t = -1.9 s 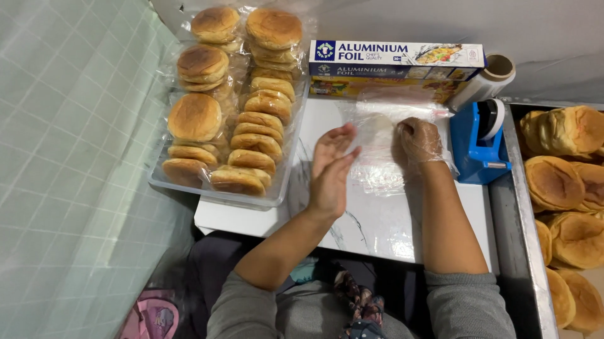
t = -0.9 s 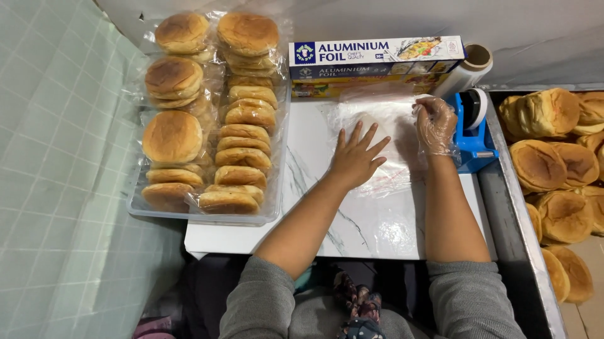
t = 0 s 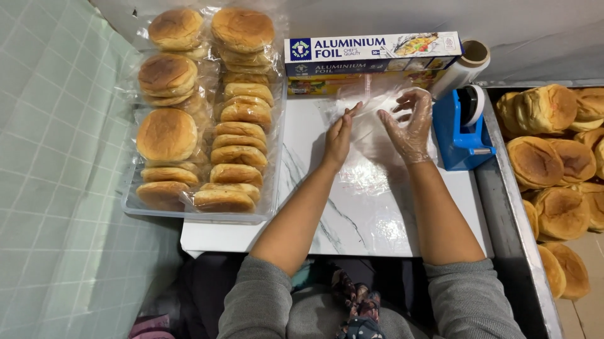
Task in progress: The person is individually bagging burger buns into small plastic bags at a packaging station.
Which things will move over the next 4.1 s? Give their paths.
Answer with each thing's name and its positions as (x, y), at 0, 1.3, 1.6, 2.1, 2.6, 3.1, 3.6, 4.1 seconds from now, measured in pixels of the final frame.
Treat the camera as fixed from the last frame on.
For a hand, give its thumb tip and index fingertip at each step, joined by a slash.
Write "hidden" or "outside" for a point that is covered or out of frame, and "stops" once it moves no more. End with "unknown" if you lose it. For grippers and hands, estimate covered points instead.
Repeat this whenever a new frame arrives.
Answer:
clear plastic bag: (373, 122) (370, 124) (365, 124) (351, 123) (353, 113) (361, 112) (366, 113) (382, 116)
left hand: (348, 112)/(359, 105) (357, 124)/(362, 108) (367, 130)/(368, 107) (378, 135)/(384, 114) (380, 142)/(391, 118) (385, 150)/(399, 125) (392, 156)/(407, 135) (403, 174)/(423, 154)
right hand: (383, 108)/(407, 95) (377, 113)/(383, 113) (363, 121)/(370, 127) (363, 124)/(356, 120) (393, 110)/(381, 83) (404, 107)/(384, 82) (402, 105)/(376, 83) (418, 99)/(404, 71)

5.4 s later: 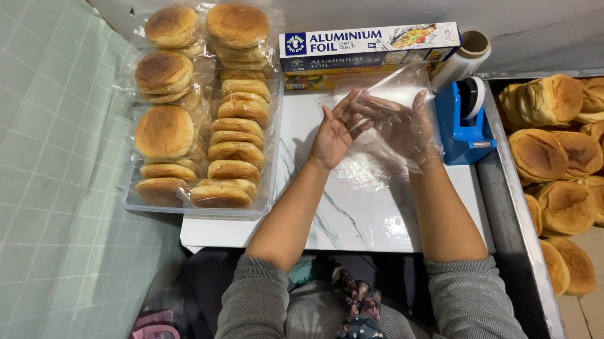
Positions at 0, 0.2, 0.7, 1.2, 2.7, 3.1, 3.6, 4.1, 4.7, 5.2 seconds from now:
clear plastic bag: (389, 121) (387, 119) (385, 119) (385, 118) (374, 117) (369, 115) (375, 116) (382, 108) (392, 111) (395, 111)
left hand: (322, 105)/(354, 91) (322, 102)/(348, 86) (327, 102)/(350, 88) (330, 102)/(350, 89) (319, 100)/(335, 87) (316, 99)/(330, 85) (330, 105)/(344, 94) (325, 103)/(340, 91) (339, 108)/(353, 98) (346, 109)/(341, 102)
right hand: (430, 92)/(365, 97) (431, 91)/(360, 94) (399, 101)/(348, 104) (390, 103)/(349, 100) (377, 108)/(349, 113) (379, 104)/(352, 113) (381, 112)/(381, 77) (403, 109)/(395, 70) (408, 103)/(398, 65) (417, 90)/(408, 63)

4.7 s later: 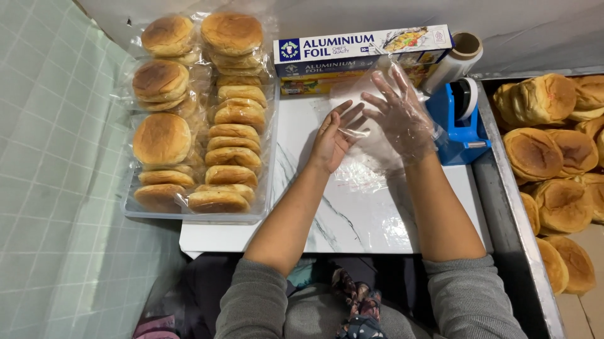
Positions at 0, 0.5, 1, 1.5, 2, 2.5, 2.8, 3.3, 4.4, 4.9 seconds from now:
clear plastic bag: (387, 113) (390, 112) (392, 112) (392, 114) (392, 113) (389, 121) (380, 124) (378, 121) (375, 131) (373, 128)
left hand: (334, 111)/(348, 101) (342, 112)/(336, 105) (342, 111)/(346, 104) (330, 108)/(348, 105) (328, 111)/(345, 105) (324, 108)/(346, 101) (322, 108)/(342, 101) (312, 106)/(334, 98) (339, 113)/(343, 98) (334, 114)/(341, 98)
right hand: (402, 105)/(392, 68) (410, 92)/(401, 65) (415, 92)/(378, 79) (413, 92)/(372, 82) (419, 93)/(369, 85) (416, 94)/(350, 102) (419, 93)/(355, 98) (389, 105)/(357, 98) (374, 120)/(342, 105) (365, 119)/(342, 107)

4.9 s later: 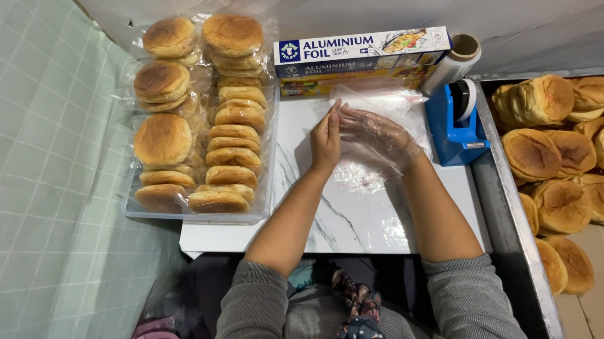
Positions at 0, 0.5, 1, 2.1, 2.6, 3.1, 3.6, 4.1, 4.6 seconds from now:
clear plastic bag: (372, 130) (371, 130) (369, 131) (365, 114) (362, 113) (363, 118) (383, 143) (354, 118) (358, 117)
left hand: (333, 116)/(340, 101) (333, 116)/(344, 104) (335, 118)/(343, 102) (317, 111)/(325, 95) (312, 111)/(319, 95) (314, 111)/(321, 98) (340, 120)/(349, 103) (300, 110)/(308, 93) (303, 110)/(312, 95)
right hand: (365, 122)/(342, 110) (358, 128)/(341, 114) (364, 122)/(345, 111) (416, 103)/(397, 72) (440, 86)/(431, 68) (443, 93)/(430, 91) (369, 141)/(351, 131) (401, 111)/(399, 102) (410, 91)/(406, 87)

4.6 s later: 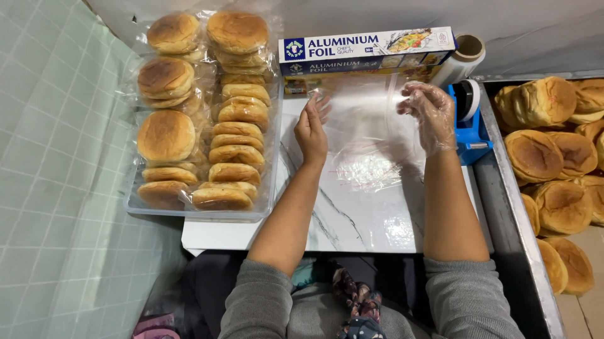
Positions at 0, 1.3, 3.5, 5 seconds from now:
clear plastic bag: (362, 115) (363, 120) (363, 116) (375, 117)
burger bun: (573, 264) (573, 264) (560, 68) (371, 109)
left hand: (307, 107)/(317, 92) (312, 109)/(320, 95) (308, 108)/(318, 95) (350, 111)/(345, 96)
right hand: (415, 90)/(411, 86) (456, 56)/(452, 53) (541, 77)/(539, 50) (373, 109)/(377, 91)

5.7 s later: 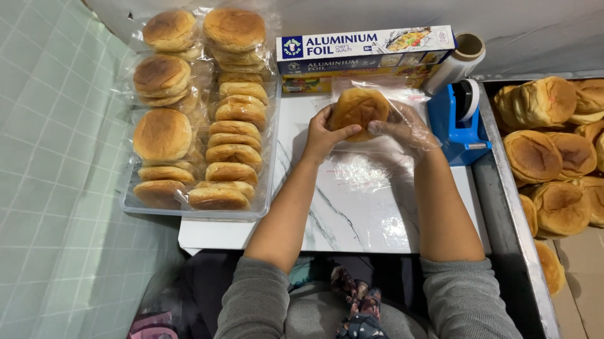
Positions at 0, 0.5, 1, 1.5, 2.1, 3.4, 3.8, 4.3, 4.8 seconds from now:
clear plastic bag: (376, 121) (378, 122) (355, 100) (353, 95) (368, 99) (360, 123) (369, 123) (360, 113) (362, 116)
burger bun: (361, 114) (358, 122) (336, 107) (336, 106) (360, 111) (357, 130) (369, 127) (358, 113) (359, 113)
left hand: (362, 130)/(347, 105) (363, 133)/(350, 114) (334, 107)/(326, 105) (326, 106)/(327, 101) (331, 110)/(341, 98) (338, 102)/(344, 104) (339, 106)/(341, 112) (335, 105)/(337, 116) (337, 123)/(332, 133)
right hand: (366, 127)/(369, 107) (370, 131)/(377, 105) (415, 100)/(398, 96) (404, 97)/(406, 91) (374, 109)/(382, 89) (393, 102)/(395, 102) (408, 97)/(409, 101) (389, 96)/(394, 106) (392, 117)/(396, 124)

